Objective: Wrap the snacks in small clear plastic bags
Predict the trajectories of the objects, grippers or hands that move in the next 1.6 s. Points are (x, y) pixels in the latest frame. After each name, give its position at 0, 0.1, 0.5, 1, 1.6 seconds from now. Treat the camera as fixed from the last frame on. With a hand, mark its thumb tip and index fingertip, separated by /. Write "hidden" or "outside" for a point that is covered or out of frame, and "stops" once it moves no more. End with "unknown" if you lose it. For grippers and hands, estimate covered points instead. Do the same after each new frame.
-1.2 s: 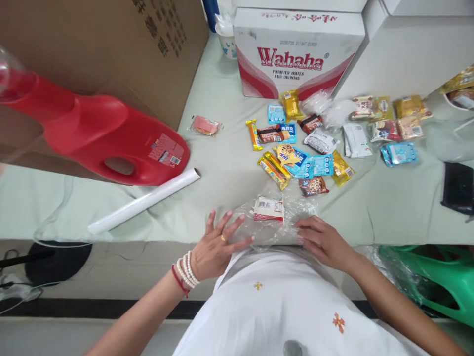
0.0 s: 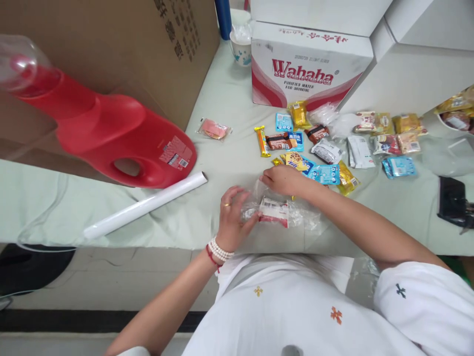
clear plastic wrap sheet: (290, 213) (292, 214) (260, 202) (293, 211) (284, 211)
left hand: (258, 210)/(251, 196) (262, 206)/(247, 183) (253, 197)/(253, 196) (265, 209)/(273, 206) (275, 209)/(264, 200)
right hand: (262, 178)/(269, 183) (260, 176)/(268, 183) (263, 201)/(260, 206) (272, 231)/(264, 230) (292, 212)/(288, 213)

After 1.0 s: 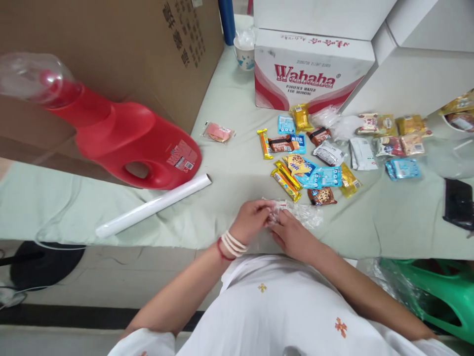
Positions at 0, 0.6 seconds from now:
left hand: (268, 210)/(275, 207) (277, 210)/(267, 201)
right hand: (274, 232)/(266, 231) (294, 213)/(289, 215)

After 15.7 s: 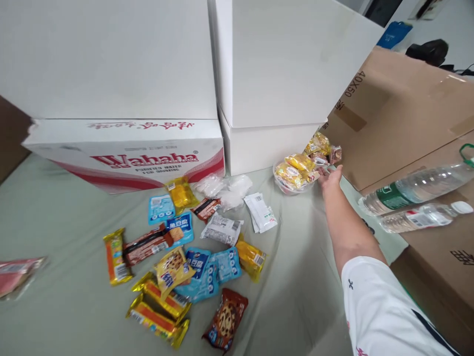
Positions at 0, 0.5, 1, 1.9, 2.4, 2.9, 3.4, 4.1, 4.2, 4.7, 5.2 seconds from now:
small pink snack in clear wrapper: (15, 276) (15, 276) (15, 276) (78, 251) (162, 236) stops
white paper bowl with blue pattern: hidden outside outside outside outside outside (17, 265) (140, 310) (143, 313) (152, 320) (121, 325)
wad of clear plastic bags: hidden outside outside outside outside outside (5, 264) (145, 309) (159, 313) (164, 347) outside
right hand: (340, 165)/(325, 164) (344, 154)/(320, 162) (296, 283)/(292, 258) (250, 322)/(243, 309) (270, 231)/(271, 227) outside outside/(12, 304) (129, 335)/(115, 312) (138, 333)/(128, 315) outside outside

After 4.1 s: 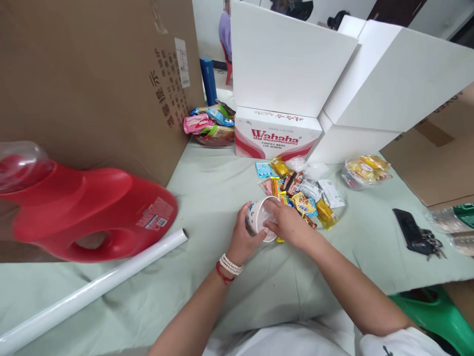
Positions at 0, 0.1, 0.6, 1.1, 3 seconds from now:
white paper bowl with blue pattern: (263, 218) (264, 220) (275, 221) (256, 220) hidden
wad of clear plastic bags: (267, 218) (271, 224) (283, 236) (275, 237) (320, 161)
left hand: (268, 227)/(252, 201) (272, 234)/(256, 203) (273, 238)/(257, 205) (245, 212)/(239, 208) (263, 225)/(256, 221)
right hand: (268, 222)/(262, 208) (269, 225)/(265, 214) (284, 240)/(281, 230) (280, 238)/(284, 224) (404, 171)/(395, 170)

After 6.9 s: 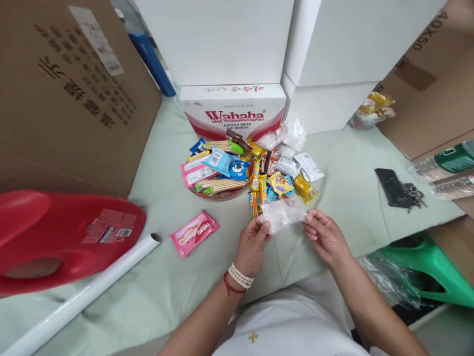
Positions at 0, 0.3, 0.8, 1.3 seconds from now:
small clear plastic bag: (285, 213) (289, 208) (295, 227) (277, 226)
small folded clear plastic bag: (270, 220) (260, 225) (241, 215) (241, 215)
left hand: (274, 222)/(270, 226) (254, 223)/(254, 229) (289, 230)/(283, 231) (258, 218)/(258, 219)

